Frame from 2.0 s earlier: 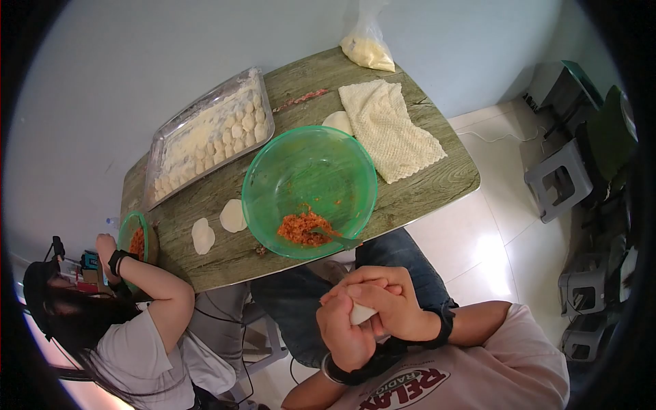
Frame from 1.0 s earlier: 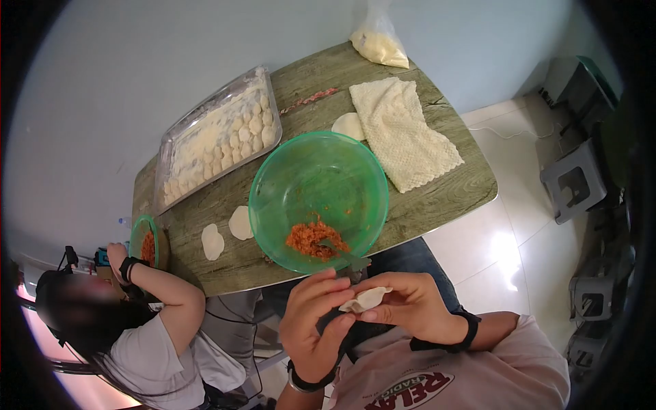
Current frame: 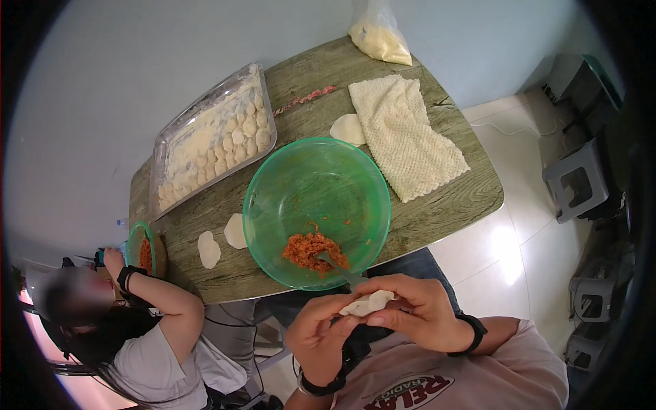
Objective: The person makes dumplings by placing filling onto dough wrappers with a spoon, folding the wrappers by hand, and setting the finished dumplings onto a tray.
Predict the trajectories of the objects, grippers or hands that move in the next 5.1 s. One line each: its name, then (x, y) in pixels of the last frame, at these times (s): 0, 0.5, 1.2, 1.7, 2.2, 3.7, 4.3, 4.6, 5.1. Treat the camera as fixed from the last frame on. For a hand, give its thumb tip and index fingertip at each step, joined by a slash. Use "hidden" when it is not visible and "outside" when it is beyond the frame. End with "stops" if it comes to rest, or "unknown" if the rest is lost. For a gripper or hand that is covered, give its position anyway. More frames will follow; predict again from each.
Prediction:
folded white dumpling: (368, 303) (351, 308) (336, 306) (328, 300) (185, 219) (221, 132) stops
cream textured cloth: (405, 136) (405, 136) (405, 136) (405, 136) (405, 136) (405, 136) (403, 134) (398, 130) (382, 107)
left hand: (359, 320)/(344, 294) (355, 319)/(341, 293) (341, 317)/(330, 292) (314, 306)/(321, 290) (178, 225)/(184, 208) (219, 132)/(218, 130) (208, 108)/(210, 106) (227, 218)/(234, 203) (278, 327)/(287, 312)
right hand: (372, 317)/(362, 288) (374, 308)/(364, 293) (354, 297)/(353, 289) (369, 284)/(361, 254) (456, 183)/(454, 175) (452, 186)/(451, 184) (430, 195)/(432, 177) (429, 171)/(431, 167) (405, 142)/(405, 132)

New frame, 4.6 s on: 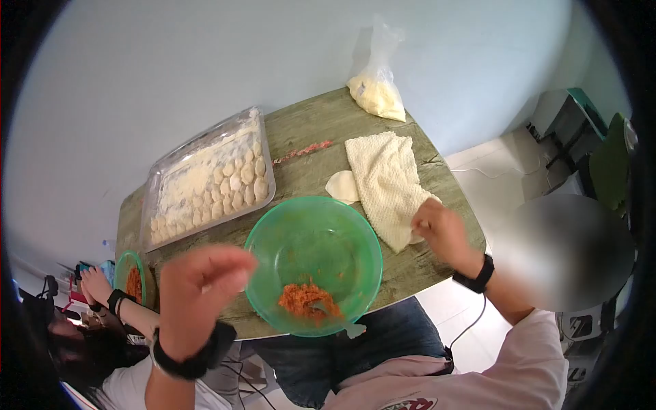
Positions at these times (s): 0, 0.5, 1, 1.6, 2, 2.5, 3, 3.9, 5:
cream textured cloth: (390, 188) (377, 167) stops
round dough wrapper: hidden (403, 231) (399, 229) (394, 252) (393, 267) (424, 285) (349, 349) (298, 361) (276, 325)
metal spoon: (338, 319) (338, 319) (338, 319) (338, 319) (338, 319) (338, 319) (338, 319) (327, 285) (330, 282)
left hand: (242, 277)/(247, 263) (285, 370)/(292, 357) (314, 372)/(315, 359) (315, 372)/(316, 358) unknown
right hand: (418, 229)/(420, 225) (398, 205)/(399, 195) (405, 236)/(407, 215) (403, 267)/(399, 251) (399, 286)/(386, 251) (427, 289)/(416, 276) (379, 344)/(360, 324) (324, 295)/(324, 287) (303, 327)/(328, 299)

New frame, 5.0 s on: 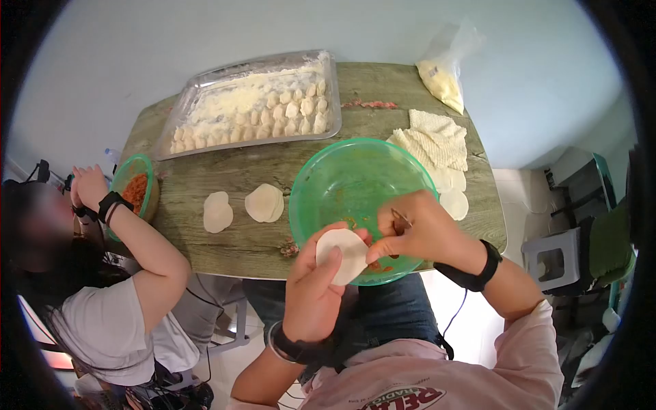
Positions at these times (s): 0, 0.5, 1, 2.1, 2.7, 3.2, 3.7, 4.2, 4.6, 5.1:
round dough wrapper: (341, 256) (361, 247) (350, 252) (310, 293) (333, 302) (342, 296) (373, 269) (367, 266) (351, 270) (341, 287)
metal spoon: (395, 225) (389, 230) (373, 229) (382, 214) (400, 239) (419, 227) (393, 284) (389, 285) (417, 246) (414, 257)
large green plastic bowl: (364, 211) (364, 211) (364, 211) (364, 211) (376, 217) (386, 220) stops
left hand: (332, 247)/(343, 225) (368, 247)/(376, 232) (318, 238)/(345, 216) (273, 287)/(292, 260) (310, 295)/(319, 272) (311, 287)/(332, 266) (329, 257)/(363, 237) (325, 252)/(360, 232) (309, 261)/(340, 237) (304, 280)/(328, 257)
right hand: (369, 264)/(399, 239) (365, 251)/(390, 231) (379, 229)/(385, 223) (383, 222)/(381, 214) (401, 238)/(400, 241) (439, 197)/(429, 217) (415, 310)/(409, 295) (419, 308)/(412, 295) (472, 220)/(435, 234) (428, 268)/(421, 255)

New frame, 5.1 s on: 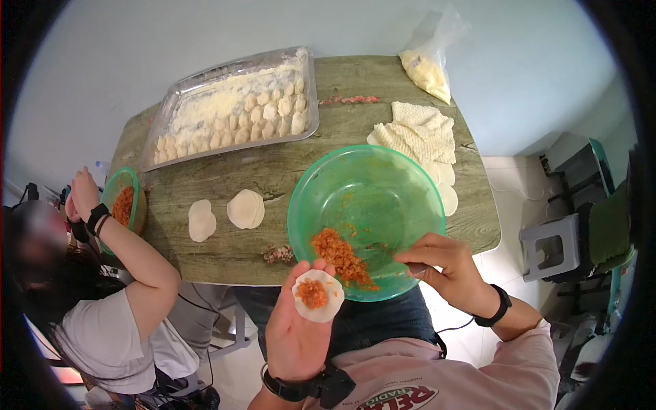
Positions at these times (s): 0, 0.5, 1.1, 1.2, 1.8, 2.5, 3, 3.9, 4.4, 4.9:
round dough wrapper: (318, 295) (344, 302) (376, 308) (381, 306) (356, 300) (311, 318) (329, 328) (348, 326) (363, 322) (361, 318)
metal spoon: (398, 259) (400, 275) (360, 231) (360, 231) (360, 231) (353, 227) (349, 228) (402, 262) (426, 258) (440, 242)
large green plastic bowl: (366, 222) (366, 222) (366, 222) (366, 222) (366, 222) (366, 224) (371, 223) (370, 221) (377, 212) (379, 205)
right hand: (411, 273)/(401, 260) (428, 298)/(422, 286) (462, 290)/(409, 265) (435, 353)/(383, 289) (412, 300)/(397, 260) (377, 239)/(386, 233) (370, 241)/(374, 236) (430, 251)/(438, 249) (450, 265)/(455, 261) (464, 246)/(466, 234)

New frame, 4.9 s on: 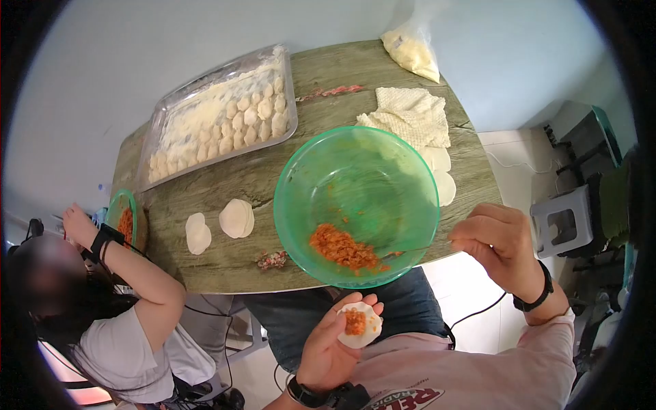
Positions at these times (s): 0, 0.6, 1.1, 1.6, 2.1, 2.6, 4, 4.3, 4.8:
round dough wrapper: (352, 322) (350, 318) (354, 315) (358, 315) (330, 320) (331, 315) (334, 304) (387, 309) (356, 315)
metal spoon: (420, 249) (403, 251) (402, 247) (401, 256) (394, 255) (363, 302) (388, 250) (398, 263) (392, 260)
large green plastic bowl: (357, 207) (357, 208) (357, 208) (359, 215) (356, 218) (350, 210) (350, 210) (350, 204) (366, 198)
right hand: (455, 246)/(455, 234) (431, 247)/(428, 245) (427, 246)/(431, 238) (424, 245)/(425, 244) (426, 236)/(425, 240) (404, 305)/(397, 298) (418, 260)/(416, 252) (428, 276)/(421, 267) (408, 295)/(399, 272)

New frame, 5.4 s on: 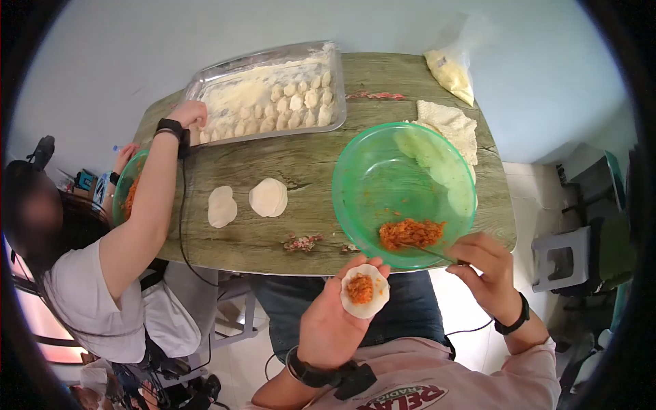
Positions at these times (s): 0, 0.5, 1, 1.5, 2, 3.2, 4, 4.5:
round dough wrapper: (364, 291) (362, 292) (386, 295) (387, 298) (391, 302) (386, 314) stops
left hand: (328, 276)/(366, 259) (330, 278)/(363, 259) (347, 280)/(385, 256) (350, 288)/(390, 260) (406, 323)/(397, 270) (395, 324)/(388, 297) (397, 327)/(391, 301) (399, 327)/(392, 300)
right hand: (448, 273)/(451, 250) (439, 284)/(437, 265) (417, 319)/(404, 317) (408, 316)/(401, 315) (407, 308)/(404, 297) (406, 318)/(404, 303) (407, 316)/(408, 306) (406, 315)/(411, 305)

